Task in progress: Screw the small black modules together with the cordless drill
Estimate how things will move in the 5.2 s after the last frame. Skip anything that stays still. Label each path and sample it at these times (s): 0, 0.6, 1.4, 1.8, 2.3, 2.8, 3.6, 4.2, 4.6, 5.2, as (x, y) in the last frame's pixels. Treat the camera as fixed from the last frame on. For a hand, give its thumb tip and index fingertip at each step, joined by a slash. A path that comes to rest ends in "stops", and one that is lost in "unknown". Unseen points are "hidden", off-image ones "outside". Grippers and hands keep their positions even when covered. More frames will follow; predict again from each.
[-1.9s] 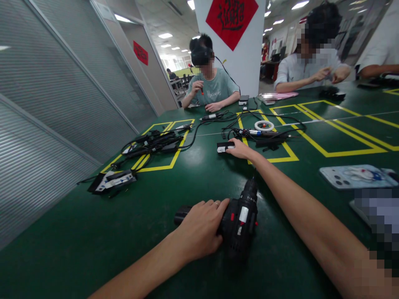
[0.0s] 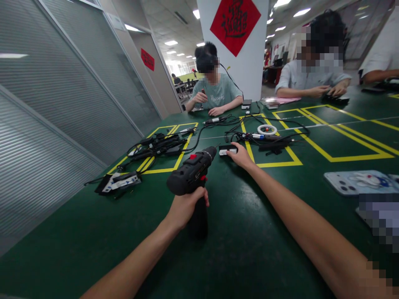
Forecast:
black and red cordless drill: (194, 186) (200, 185) (201, 184) (202, 183) (203, 183) (202, 182) (202, 183) (202, 183) (202, 181) (200, 177)
left hand: (205, 189)/(209, 195) (211, 189)/(214, 194) (212, 186)/(214, 193) (212, 186)/(216, 194) (214, 185)/(215, 192) (213, 185)/(215, 192) (213, 186)/(214, 193) (213, 185)/(216, 192) (215, 184)/(215, 190) (212, 183)/(215, 179)

